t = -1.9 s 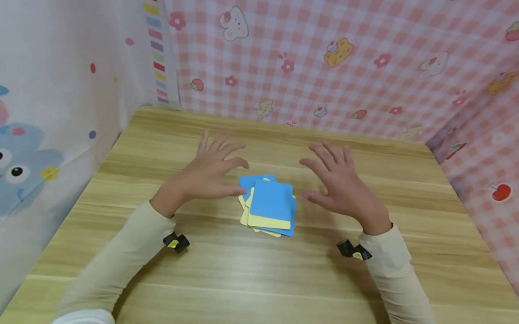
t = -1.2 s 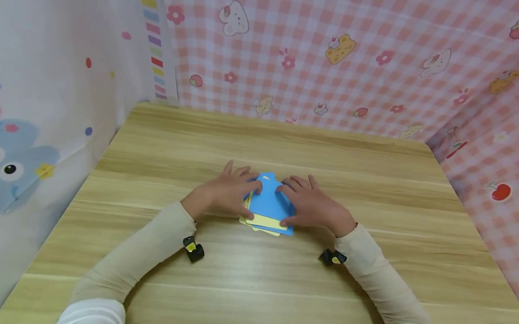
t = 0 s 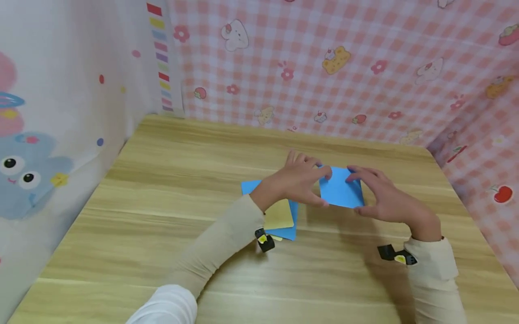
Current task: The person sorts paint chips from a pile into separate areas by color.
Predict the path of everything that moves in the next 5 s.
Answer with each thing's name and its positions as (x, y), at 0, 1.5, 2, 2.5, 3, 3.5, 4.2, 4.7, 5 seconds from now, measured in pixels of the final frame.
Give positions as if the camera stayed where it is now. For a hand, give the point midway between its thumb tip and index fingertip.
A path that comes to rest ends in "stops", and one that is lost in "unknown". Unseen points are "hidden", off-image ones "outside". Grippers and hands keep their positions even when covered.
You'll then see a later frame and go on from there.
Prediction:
blue paint chip: (341, 187) (334, 214) stops
yellow paint chip: (277, 213) (277, 213) (269, 209) (268, 193) (228, 168) (199, 186) (201, 193) stops
left hand: (324, 190) (242, 175) (261, 211) (261, 195) (224, 172) (194, 188) (194, 170) (244, 173) (263, 189)
right hand: (345, 194) (296, 187) (279, 214) (277, 198) (243, 178) (208, 192) (207, 179) (277, 177) (287, 197)

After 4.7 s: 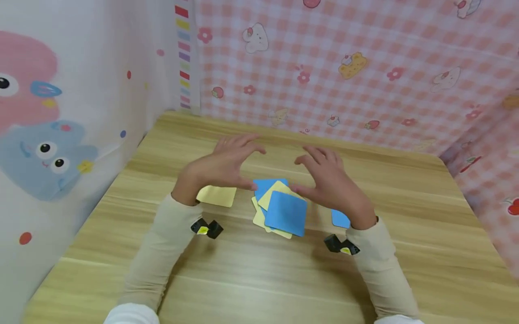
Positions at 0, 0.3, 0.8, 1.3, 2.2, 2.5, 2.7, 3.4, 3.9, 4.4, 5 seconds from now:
blue paint chip: (285, 213) (285, 213) (287, 215) (284, 180) (360, 206) (356, 211) stops
yellow paint chip: (273, 193) (273, 193) (273, 193) (273, 193) (273, 193) (273, 193) (273, 193) (273, 193) (292, 202) (287, 203) (297, 182)
left hand: (260, 171) (276, 187) (282, 215) (278, 185) (351, 204) (343, 212) (348, 205) (295, 176) (275, 197) (274, 203) (281, 187)
right hand: (290, 177) (299, 196) (285, 218) (289, 188) (354, 208) (346, 214) (354, 205) (321, 191) (297, 204) (289, 211) (296, 193)

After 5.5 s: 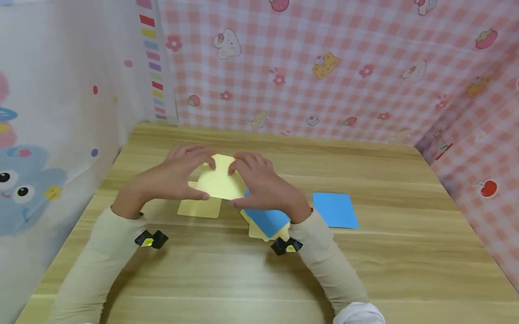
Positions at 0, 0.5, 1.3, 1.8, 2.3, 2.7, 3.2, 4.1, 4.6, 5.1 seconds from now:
yellow paint chip: (221, 178) (195, 190) (197, 201) stops
blue paint chip: (267, 217) (267, 217) (267, 217) (267, 217) (268, 211) (266, 205) (268, 184) (339, 193) (335, 209) (335, 213)
left hand: (214, 183) (190, 195) (192, 181) (250, 182) (261, 208) (259, 210) (258, 192) (326, 198) (323, 213) (333, 189)
right hand: (231, 187) (204, 197) (217, 181) (275, 182) (273, 211) (269, 212) (274, 193) (340, 200) (334, 213) (345, 198)

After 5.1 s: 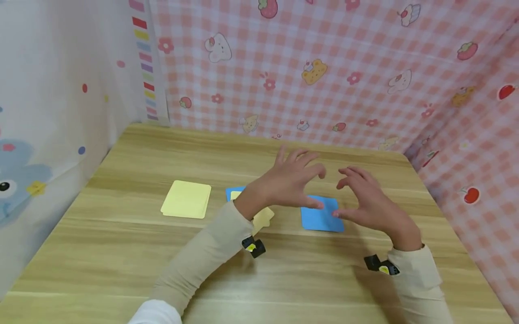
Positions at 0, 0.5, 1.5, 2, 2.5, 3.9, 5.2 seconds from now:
yellow paint chip: (259, 218) (259, 218) (244, 215) (245, 212) (245, 213) (196, 180) (174, 201)
left hand: (318, 192) (250, 179) (238, 214) (239, 213) (240, 215) (201, 181) (221, 179)
right hand: (331, 201) (286, 203) (250, 220) (255, 218) (256, 220) (213, 190) (236, 181)

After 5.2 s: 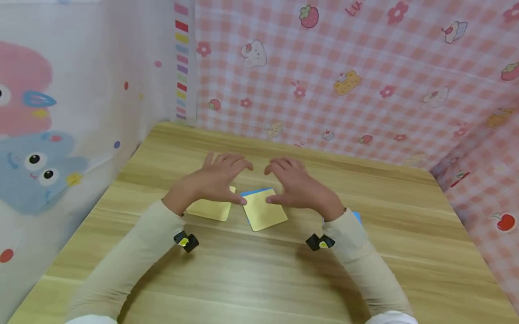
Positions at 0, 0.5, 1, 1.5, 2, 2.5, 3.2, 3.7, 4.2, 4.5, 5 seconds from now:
yellow paint chip: (264, 210) (269, 210) (271, 208) (273, 186) (227, 181) (216, 204) (224, 200) stops
blue paint chip: (254, 192) (254, 192) (254, 192) (254, 192) (254, 192) (254, 192) (254, 192) (254, 192) (271, 207) (270, 201) (272, 203)
left hand: (249, 183) (267, 206) (263, 213) (260, 188) (220, 182) (208, 203) (240, 171) (268, 191) (257, 211) (260, 202) (260, 200)
right hand: (263, 186) (279, 206) (275, 210) (277, 193) (237, 187) (224, 205) (258, 180) (286, 192) (280, 205) (278, 206) (277, 210)

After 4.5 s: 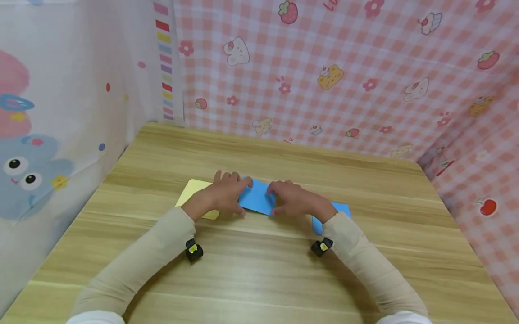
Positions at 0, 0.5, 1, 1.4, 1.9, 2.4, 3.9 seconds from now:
blue paint chip: (257, 197) (260, 198) (260, 199) (261, 200) (262, 201) (261, 202) (301, 186)
left hand: (249, 198) (249, 196) (252, 196) (254, 199) (254, 200) (257, 202) (294, 190)
right hand: (267, 202) (266, 206) (265, 207) (266, 207) (265, 204) (263, 201) (302, 193)

